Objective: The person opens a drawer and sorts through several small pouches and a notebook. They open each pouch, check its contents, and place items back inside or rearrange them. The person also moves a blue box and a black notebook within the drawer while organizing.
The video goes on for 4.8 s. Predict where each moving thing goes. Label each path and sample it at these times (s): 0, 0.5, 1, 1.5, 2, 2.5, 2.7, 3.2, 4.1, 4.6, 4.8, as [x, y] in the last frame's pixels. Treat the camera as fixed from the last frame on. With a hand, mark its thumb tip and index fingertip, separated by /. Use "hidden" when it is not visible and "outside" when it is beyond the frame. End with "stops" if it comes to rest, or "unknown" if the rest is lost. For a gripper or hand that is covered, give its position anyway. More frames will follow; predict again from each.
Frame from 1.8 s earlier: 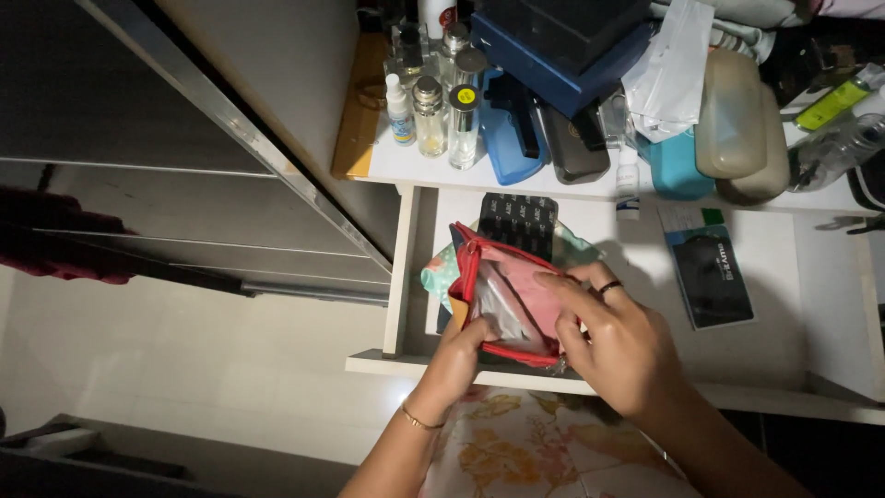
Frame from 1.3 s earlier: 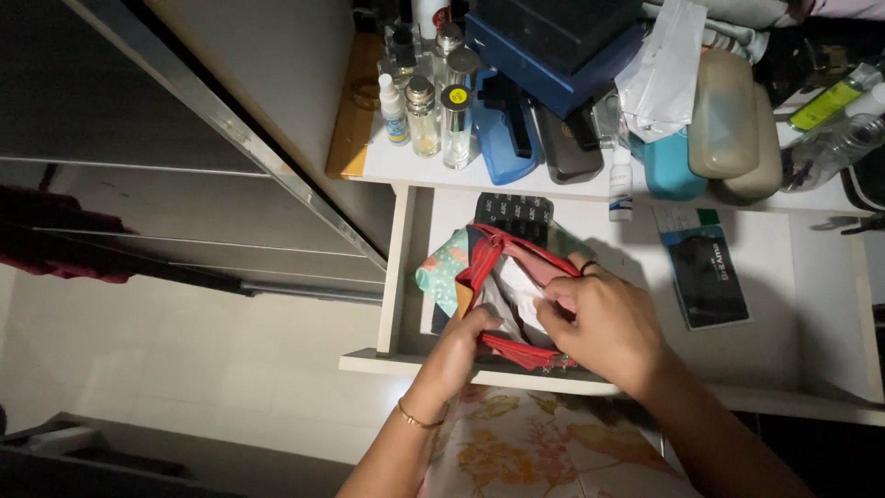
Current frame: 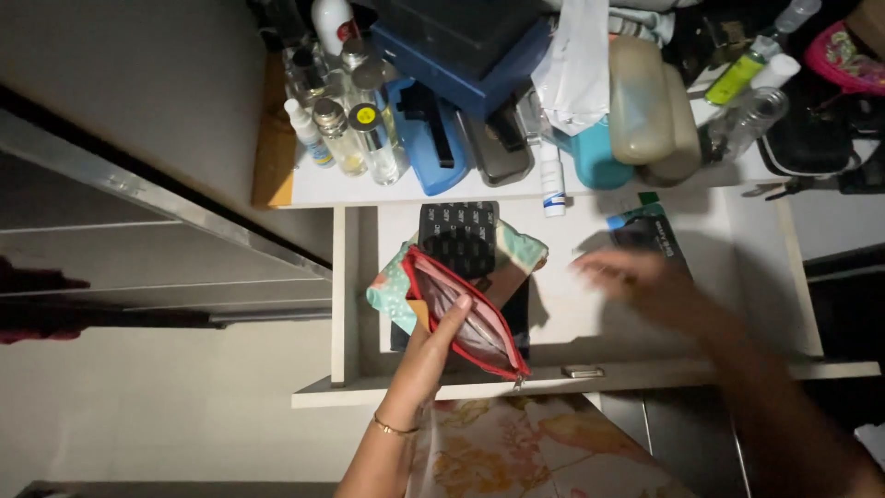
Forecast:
red and navy flower-embroidered wallet: [463, 313] [464, 314] [445, 309] [437, 303] [438, 302] [449, 303] [451, 310] [472, 310] [487, 297] [469, 289] [472, 290]
stack of black and blue cards: [647, 238] [646, 251] [646, 255] [648, 286] [623, 305] [521, 330] [499, 335] [505, 328] hidden hidden hidden
left hand: [465, 299]/[463, 280] [457, 303]/[463, 309] [426, 298]/[467, 272] [445, 311]/[445, 293] [449, 311]/[390, 259] [464, 295]/[396, 261] [466, 311]/[418, 261] [514, 345]/[424, 272] [490, 318]/[472, 281] [470, 300]/[450, 270] [476, 307]/[445, 266]
right hand: [594, 277]/[577, 270] [633, 282]/[684, 232] [653, 263]/[688, 236] [653, 289]/[657, 259] [634, 307]/[636, 272] [526, 347]/[583, 327] [527, 354]/[534, 328] [534, 339]/[517, 311] [539, 307]/[532, 285] [540, 376]/[550, 356] [553, 365]/[551, 371]

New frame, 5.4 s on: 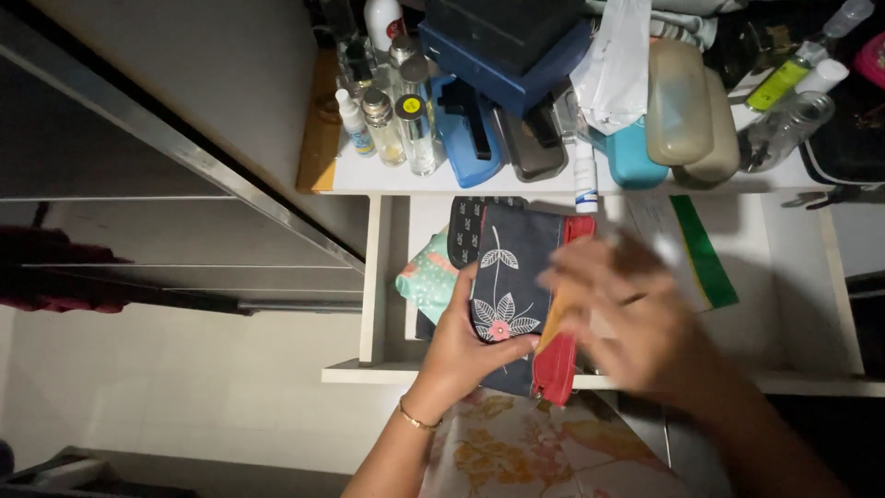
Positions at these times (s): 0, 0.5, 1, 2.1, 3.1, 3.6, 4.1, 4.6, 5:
red and navy flower-embroidered wallet: [528, 299] [533, 303] [545, 312] [533, 339] [549, 325] [556, 319] [542, 315] stops
left hand: [536, 339]/[496, 266] [544, 342]/[473, 249] [484, 311]/[515, 293] [468, 318]/[495, 302] [474, 310]/[520, 301] [488, 324]/[513, 256] [538, 328]/[541, 292] [549, 312]/[535, 280] [540, 313]/[530, 294]
right hand: [572, 322]/[557, 277] [559, 351]/[552, 343] [565, 362]/[563, 358] [531, 411]/[526, 405] [542, 376]/[541, 378] [539, 378]/[554, 389] [592, 381]/[587, 352] [584, 410]/[562, 362] [580, 390]/[590, 382]

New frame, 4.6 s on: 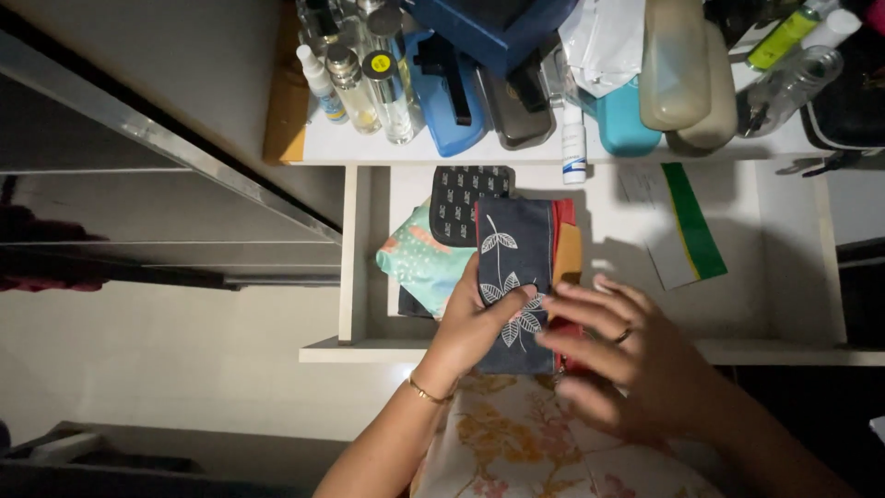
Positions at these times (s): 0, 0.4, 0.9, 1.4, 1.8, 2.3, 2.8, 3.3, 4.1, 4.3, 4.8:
red and navy flower-embroidered wallet: [526, 284] [523, 283] [605, 281] [599, 282] [572, 267] [587, 271] [619, 278] [627, 294] [682, 271] [702, 264] [759, 256]
small black pouch with white lettering: [467, 202] [467, 202] [467, 202] [467, 202] [467, 202] [467, 202] [467, 202] [467, 202] [496, 204] [544, 215] [656, 279]
left hand: [531, 286]/[518, 253] [522, 287]/[513, 267] [545, 336]/[554, 307] [550, 318]/[557, 295] [506, 294]/[516, 271] [516, 289]/[522, 259] [584, 304]/[554, 256] [599, 296]/[578, 295] [496, 218]/[459, 171] [529, 209]/[520, 181] [624, 288]/[646, 235]
right hand: [566, 385]/[544, 338] [561, 365]/[572, 358] [555, 346]/[559, 350] [567, 337]/[575, 350] [680, 284]/[690, 288] [633, 316]/[641, 301] [665, 280]/[707, 239] [684, 273]/[658, 276] [741, 257]/[740, 278] [766, 253]/[766, 270] [846, 254]/[830, 261]

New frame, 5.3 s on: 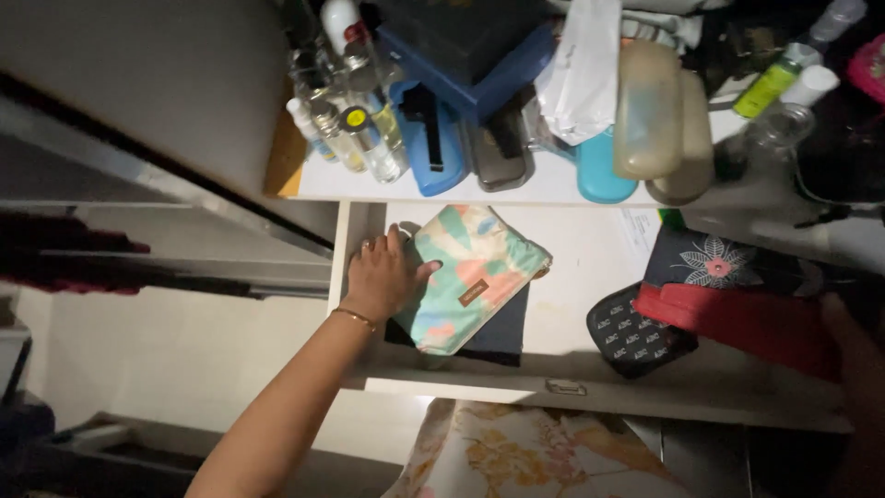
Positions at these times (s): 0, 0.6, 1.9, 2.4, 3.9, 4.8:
red and navy flower-embroidered wallet: [747, 300] [735, 291] [706, 312] [607, 283] [413, 243] [413, 243]
small black pouch with white lettering: [639, 329] [639, 329] [639, 329] [639, 329] [652, 340] [401, 232]
mint and peach patterned pouch: [467, 277] [461, 269] [413, 254] [416, 266] stops
dark navy cloth: [481, 332] [481, 332] [481, 332] [458, 330] [278, 350] [323, 318]
left hand: [437, 263]/[398, 235] [390, 233]/[392, 239] [441, 311]/[489, 272] [469, 322]/[481, 323] [366, 311]/[346, 245] [393, 295]/[400, 258]
right hand: [832, 303]/[842, 291] [804, 285]/[810, 274] [762, 314]/[768, 310] [656, 315]/[655, 283] [686, 337]/[660, 290] [426, 223]/[464, 194]

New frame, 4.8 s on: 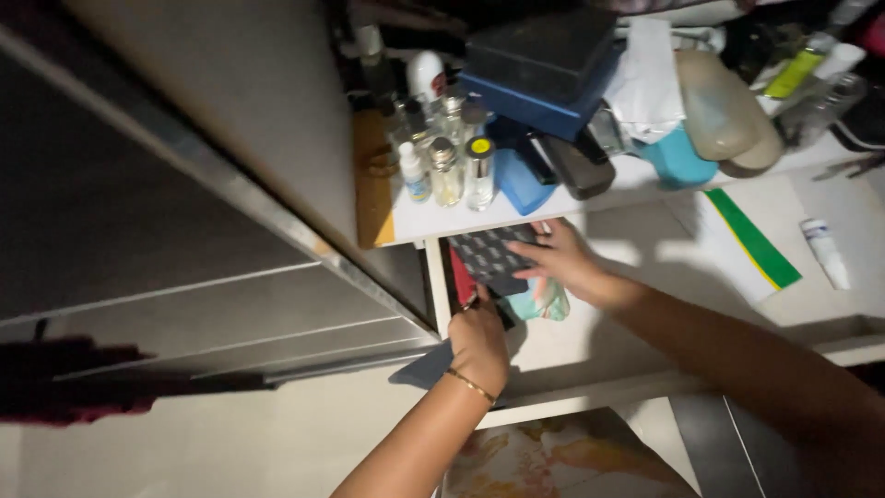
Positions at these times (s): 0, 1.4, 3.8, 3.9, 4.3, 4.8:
small black pouch with white lettering: [495, 256] [522, 232] stops
dark navy cloth: [440, 357] [675, 301] [849, 300] stops
tan zip pouch with wrist strap: hidden outside [834, 285] [719, 300] [617, 257] [785, 298]
left hand: [484, 326]/[478, 288] [608, 308]/[596, 276] [503, 287]/[465, 245] [487, 279]/[471, 231] [515, 246]/[517, 229] [513, 253]/[460, 231]
right hand: [513, 243]/[532, 213] [672, 292]/[657, 280] outside [764, 260]/[719, 238] [672, 251]/[657, 233] [774, 243]/[743, 245]

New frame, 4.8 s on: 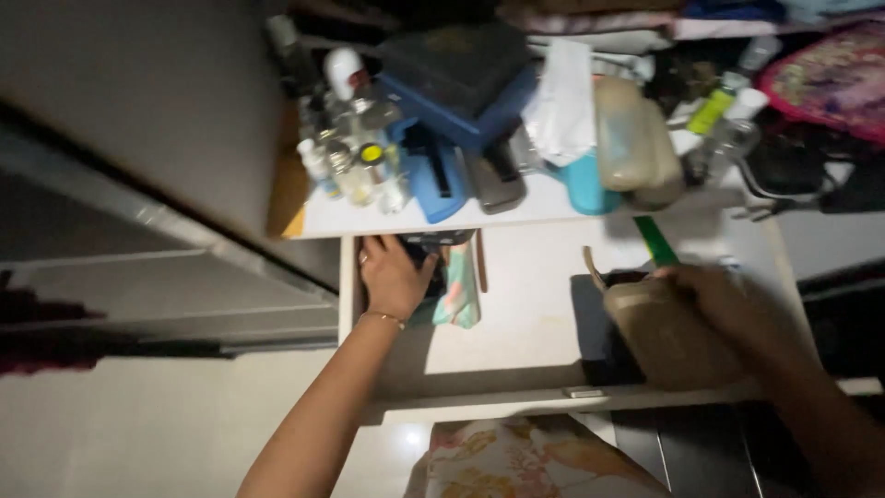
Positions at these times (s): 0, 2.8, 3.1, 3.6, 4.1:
dark navy cloth: [608, 329] [850, 346] [856, 333] [701, 376] hidden
tan zip pouch with wrist strap: [673, 335] [815, 392] [769, 336] [701, 387] [374, 382]
small white tube with blue label: [733, 271] [557, 172] [558, 160] [560, 175] [560, 175]
left hand: [433, 258]/[383, 231] [575, 194]/[555, 170] [566, 182]/[551, 161] [582, 308]/[585, 248] [336, 384]/[330, 381]
right hand: [674, 280]/[649, 277] [870, 349]/[837, 311] [844, 317]/[804, 282] [625, 321]/[603, 302] [481, 239]/[489, 235]

